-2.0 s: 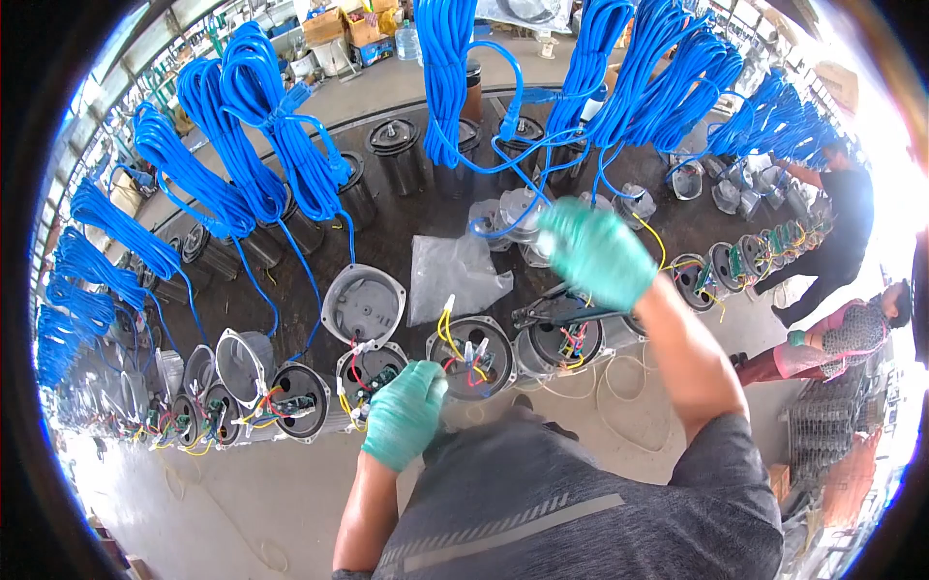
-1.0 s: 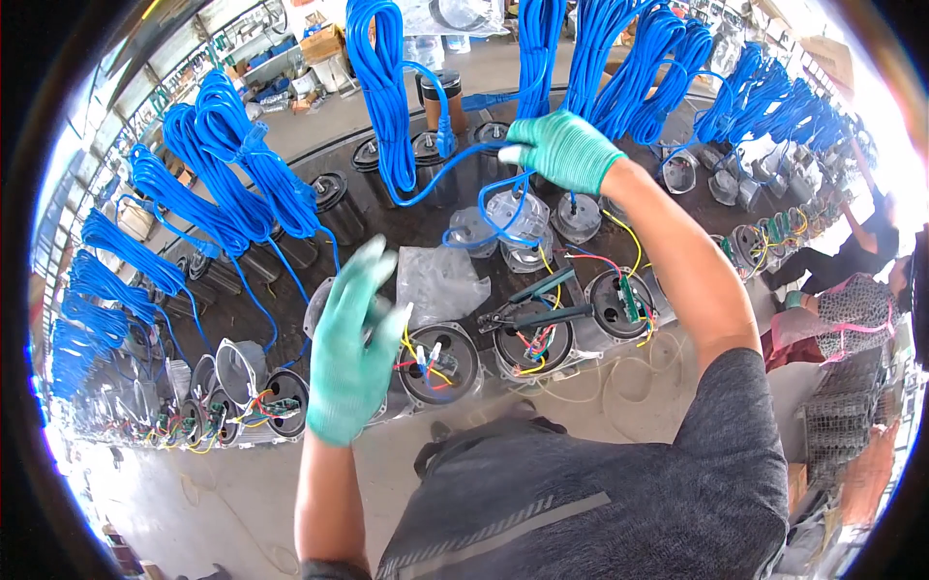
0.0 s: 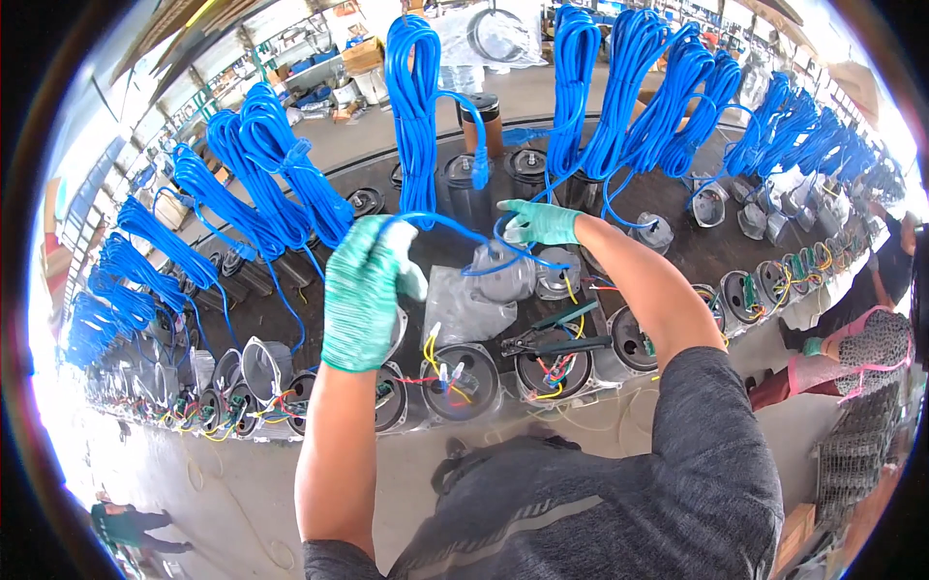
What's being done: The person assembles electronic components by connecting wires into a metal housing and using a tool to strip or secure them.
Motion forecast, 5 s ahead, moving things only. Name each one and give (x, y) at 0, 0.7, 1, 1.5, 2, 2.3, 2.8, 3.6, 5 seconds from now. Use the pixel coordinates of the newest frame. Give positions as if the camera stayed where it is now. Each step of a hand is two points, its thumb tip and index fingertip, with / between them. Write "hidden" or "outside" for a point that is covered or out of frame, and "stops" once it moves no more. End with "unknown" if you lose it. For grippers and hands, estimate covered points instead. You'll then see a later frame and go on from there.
silver metal housing cover: (502, 273) (488, 281) (507, 233) (480, 227) (469, 240) (427, 253) (418, 301) (418, 382) (443, 381)
coiled blue power cable: (415, 123) (432, 111) (412, 119) (427, 109) (424, 109) (417, 110) (409, 140) stops
left hand: (404, 230)/(413, 236) (393, 210)/(409, 205) (404, 260)/(411, 256) (320, 234)/(314, 219) (462, 285)/(443, 281) (382, 287)/(394, 278) (360, 332)/(369, 309) (401, 369)/(413, 336) (427, 372)/(425, 340)
right hand: (506, 241)/(498, 210) (512, 274)/(511, 273) (522, 239)/(527, 226) (515, 230)/(517, 225) (503, 246)/(508, 242) (547, 232)/(541, 227) (458, 314)/(447, 311) (422, 379)/(434, 345) (786, 410)/(757, 408)

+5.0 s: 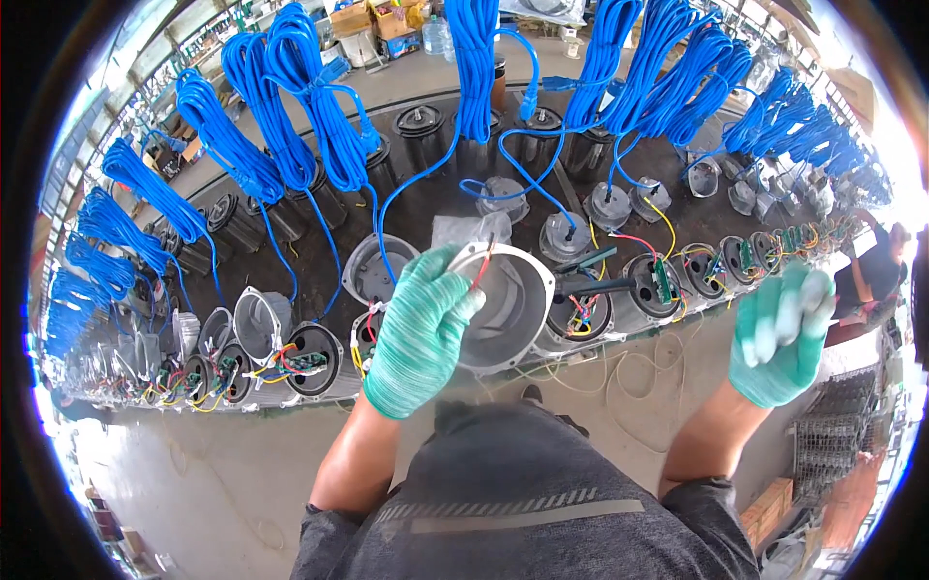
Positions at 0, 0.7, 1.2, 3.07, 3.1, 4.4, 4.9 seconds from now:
silver metal housing cover: (499, 307) (507, 318) (492, 311) (440, 218) (440, 219) (365, 241) (385, 236)
bunch of colored lead wires: (473, 313) (473, 313) (473, 313) (473, 313) (473, 313) (447, 321) (463, 318)
left hand: (475, 302)/(477, 265) (498, 332)/(490, 311) (460, 307)/(465, 282) (367, 231)/(363, 213) (364, 233)/(359, 215) (408, 284)/(416, 272) (436, 289)/(437, 270)
right hand: (822, 315)/(799, 315) (522, 306)/(534, 305) (781, 243)/(762, 277) (480, 204)/(462, 183) (481, 207)/(463, 188) (462, 309)/(464, 303) (482, 323)/(479, 316)

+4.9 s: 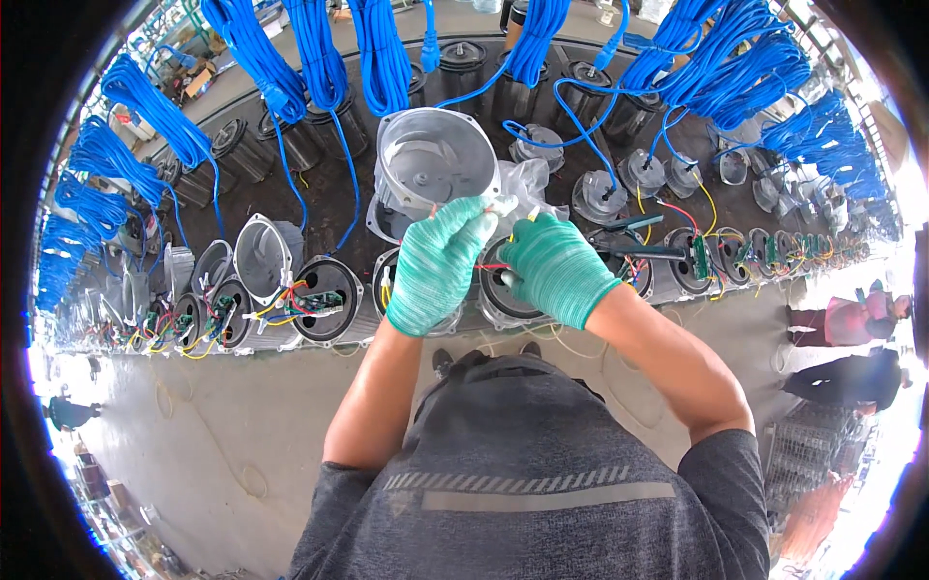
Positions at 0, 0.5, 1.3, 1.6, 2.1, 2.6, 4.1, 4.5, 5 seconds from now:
silver metal housing cover: (437, 162) (438, 162) (490, 175) (493, 180) (489, 183) (481, 188) stops
bunch of colored lead wires: (501, 265) (515, 270) (540, 278) (540, 277) (533, 270) stops
left hand: (490, 230)/(494, 208) (485, 222)/(489, 202) (537, 244)/(538, 239) (527, 254)/(530, 244) (527, 260)/(530, 247) (524, 264)/(528, 257) (524, 270)/(527, 258) stops
right hand: (523, 273)/(518, 265) (517, 270)/(523, 258) (564, 276)/(564, 271) (560, 281)/(553, 270) (546, 258)/(548, 250) (546, 262)/(543, 249) (552, 281)/(555, 269) (550, 284)/(548, 252) (542, 260)/(544, 285)

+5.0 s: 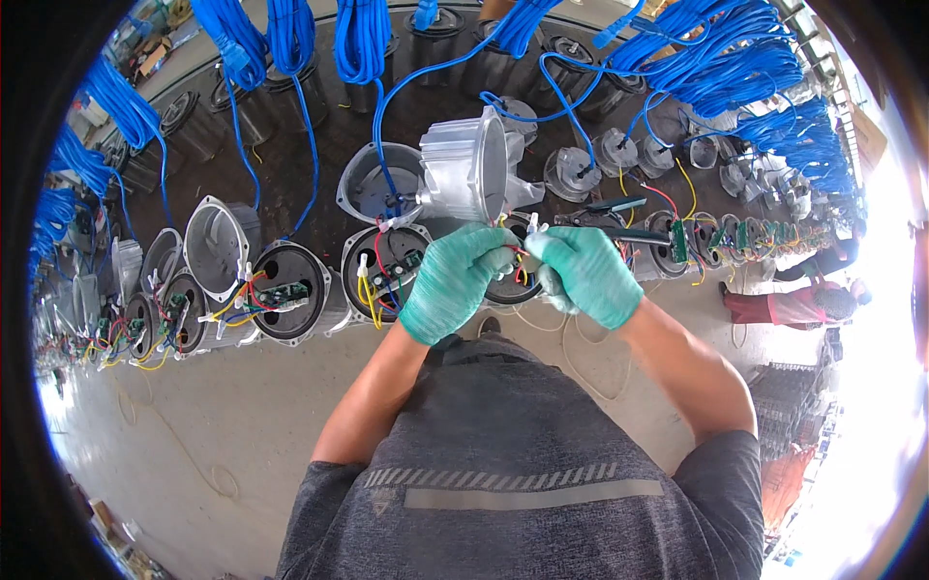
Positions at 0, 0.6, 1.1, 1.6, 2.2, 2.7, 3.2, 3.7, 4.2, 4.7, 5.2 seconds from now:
green-handled crimping pliers: (610, 220) (610, 220) (610, 220) (610, 220) (610, 220) (610, 220) (610, 220) (600, 227) (607, 279) (538, 297) (547, 293)
bunch of colored lead wires: (523, 254) (511, 233) (515, 254) (520, 249) (524, 249) (518, 254) (517, 251) (519, 252) (520, 252) (522, 247) (522, 237)
left hand: (507, 256)/(512, 241) (509, 259)/(512, 239) (502, 273)/(503, 254) (510, 274)/(508, 251) (509, 260)/(507, 245) stops
right hand: (530, 244)/(531, 270) (521, 255)/(533, 250) (522, 168)/(505, 171) (489, 172)/(485, 173) (558, 183)/(543, 169) (532, 256)/(528, 236) (522, 262)/(524, 243) (636, 248)/(600, 203) (599, 322)/(606, 261) (544, 328)/(560, 271) (548, 328)/(551, 276)

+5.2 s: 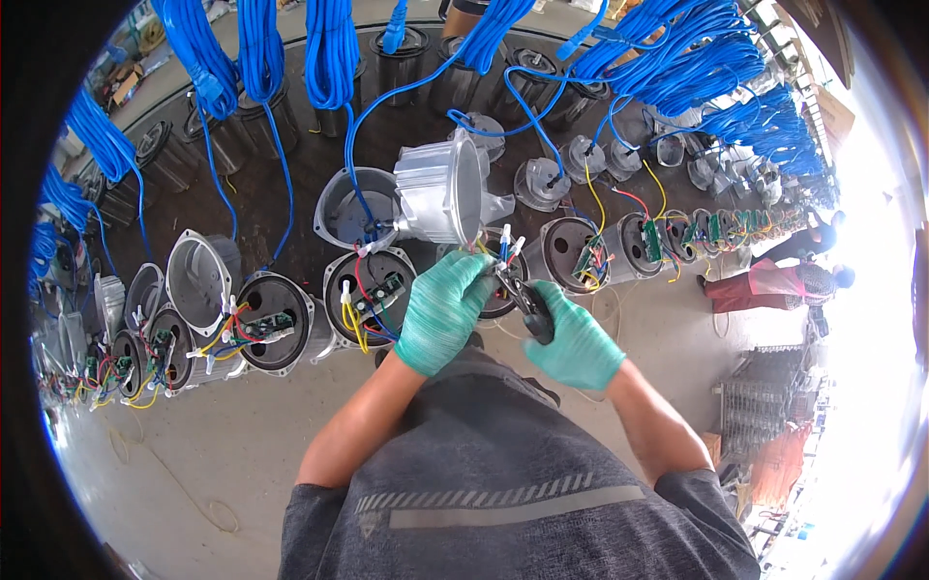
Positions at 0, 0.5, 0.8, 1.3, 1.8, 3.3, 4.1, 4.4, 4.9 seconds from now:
green-handled crimping pliers: (527, 303) (578, 229) (572, 233) (582, 233) (592, 232) stops
bunch of colored lead wires: (498, 251) (492, 263) (491, 261) (492, 263) (487, 268) (508, 265) stops
left hand: (486, 277)/(488, 260) (482, 277)/(482, 266) (475, 282)/(475, 265) (474, 280)/(476, 263) (471, 270)/(468, 257) (484, 274)/(496, 260) (492, 279)/(500, 269) (494, 281)/(501, 267) (497, 289)/(502, 276)
right hand: (530, 338)/(529, 287) (590, 258)/(567, 212) (574, 260)/(558, 222) (532, 239)/(530, 188) (490, 251)/(494, 239) (520, 299)/(527, 287) (529, 289)/(520, 271) (521, 285)/(523, 275) (508, 283)/(507, 296)

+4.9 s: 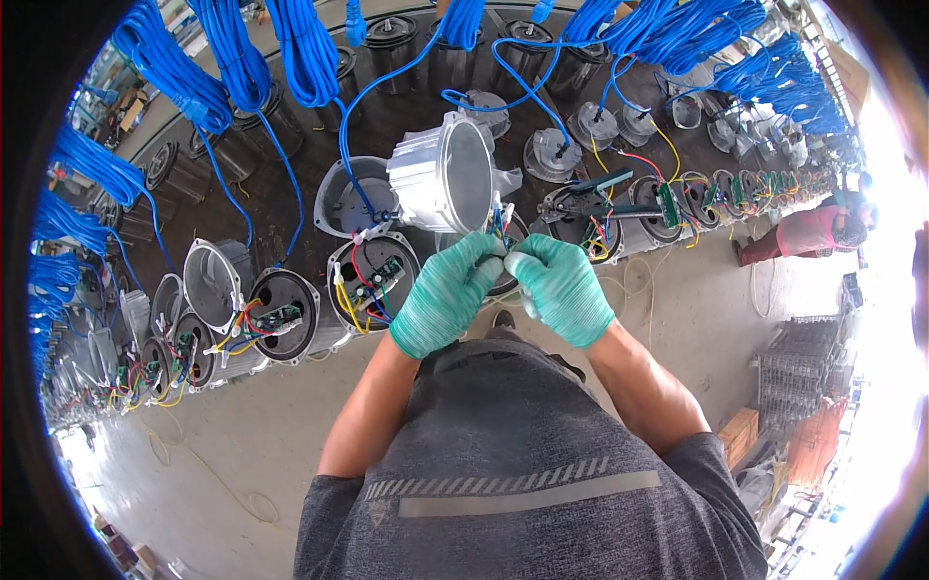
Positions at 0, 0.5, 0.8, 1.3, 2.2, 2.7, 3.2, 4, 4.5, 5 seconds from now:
silver metal housing cover: (443, 175) (440, 176) (441, 178) (442, 178) (439, 178) (439, 181) (435, 200) (439, 176) stops
left hand: (497, 265)/(502, 252) (496, 266)/(502, 252) (492, 269)/(498, 256) (495, 270)/(503, 257) (489, 271)/(493, 256) (485, 272)/(490, 258) (497, 287)/(499, 270) (506, 272)/(510, 256) stops
right hand: (508, 259)/(509, 272) (522, 273)/(515, 254) (519, 265)/(518, 267) (513, 269)/(519, 271) (529, 267)/(524, 267) (518, 277)/(519, 263) (484, 174)/(477, 175) (519, 146)/(513, 150) (543, 261)/(540, 248) (513, 263)/(514, 246)

